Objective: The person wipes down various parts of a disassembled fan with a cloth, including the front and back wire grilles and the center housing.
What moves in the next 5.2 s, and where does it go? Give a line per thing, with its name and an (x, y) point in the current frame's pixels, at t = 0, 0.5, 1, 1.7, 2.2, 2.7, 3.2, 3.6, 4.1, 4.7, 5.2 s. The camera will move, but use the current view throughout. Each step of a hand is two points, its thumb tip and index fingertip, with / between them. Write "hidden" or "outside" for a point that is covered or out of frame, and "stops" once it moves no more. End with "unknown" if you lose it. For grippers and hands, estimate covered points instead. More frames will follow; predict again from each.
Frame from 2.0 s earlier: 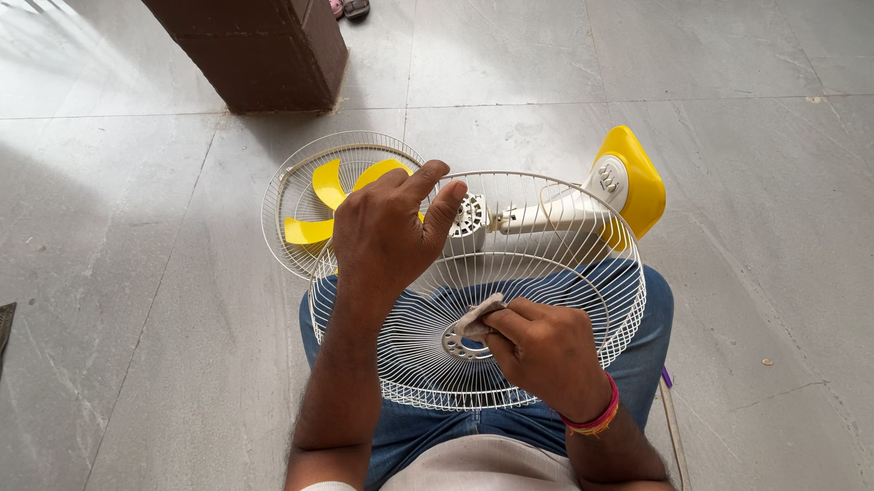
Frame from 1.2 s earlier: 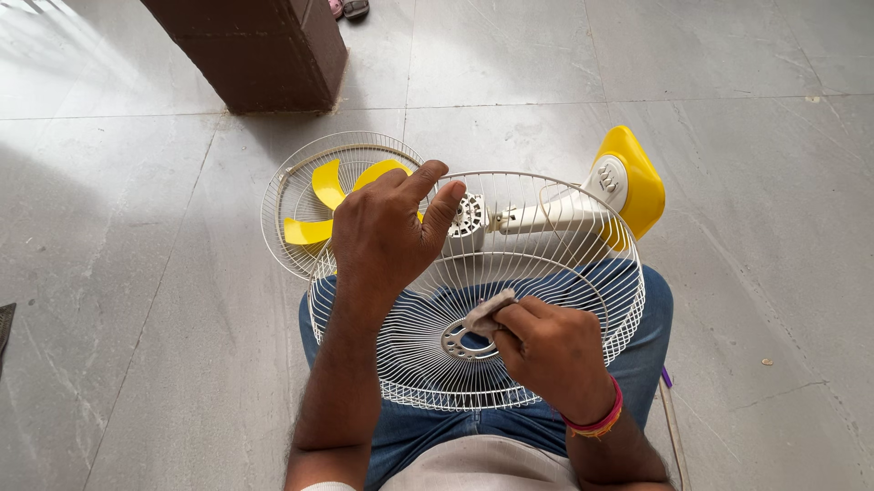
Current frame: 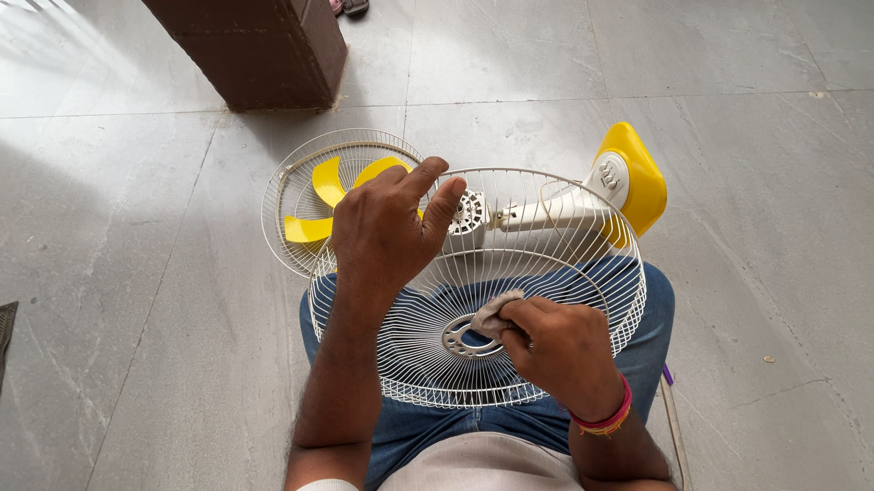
small grey cloth: (494, 314) (550, 276) (510, 299) (537, 282) (496, 313) (553, 273) (507, 305) (532, 289) (486, 325) (513, 289) (497, 310)
right hand: (498, 324)/(506, 319) (548, 288)/(558, 284) (511, 309)/(516, 301) (534, 294)/(541, 287) (497, 326)/(510, 323) (547, 285)/(562, 280) (508, 318)/(516, 308) (528, 301)/(534, 289) (492, 334)/(496, 325) (514, 301)/(520, 288) (502, 323)/(508, 311)

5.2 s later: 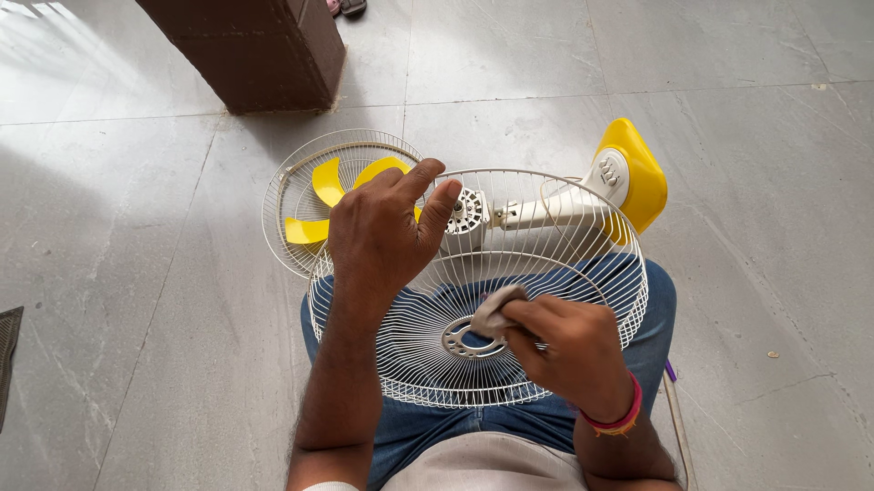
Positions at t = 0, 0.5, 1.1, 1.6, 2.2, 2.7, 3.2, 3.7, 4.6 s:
small grey cloth: (497, 310) (484, 300) (487, 296) (475, 322) (508, 298) (633, 269) (590, 249) (597, 247) (566, 255)
right hand: (501, 323)/(507, 311) (485, 317)/(491, 299) (484, 320)/(493, 299) (482, 339)/(482, 323) (520, 298)/(525, 288) (635, 267)/(651, 267) (600, 264)/(597, 246) (605, 263)/(607, 250) (566, 273)/(564, 260)

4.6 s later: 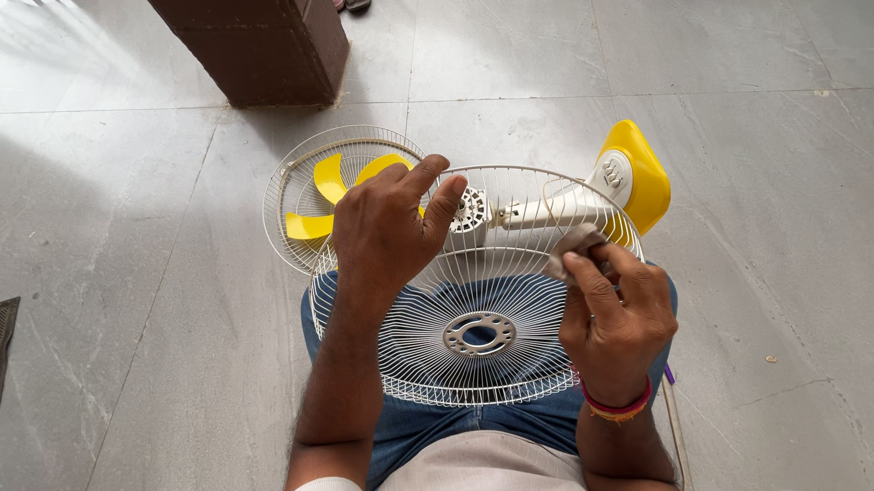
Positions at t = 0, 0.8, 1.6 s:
small grey cloth: (574, 250) (542, 276) (496, 305)
right hand: (573, 268)/(572, 255) (544, 287)/(541, 274) (503, 314)/(499, 303)

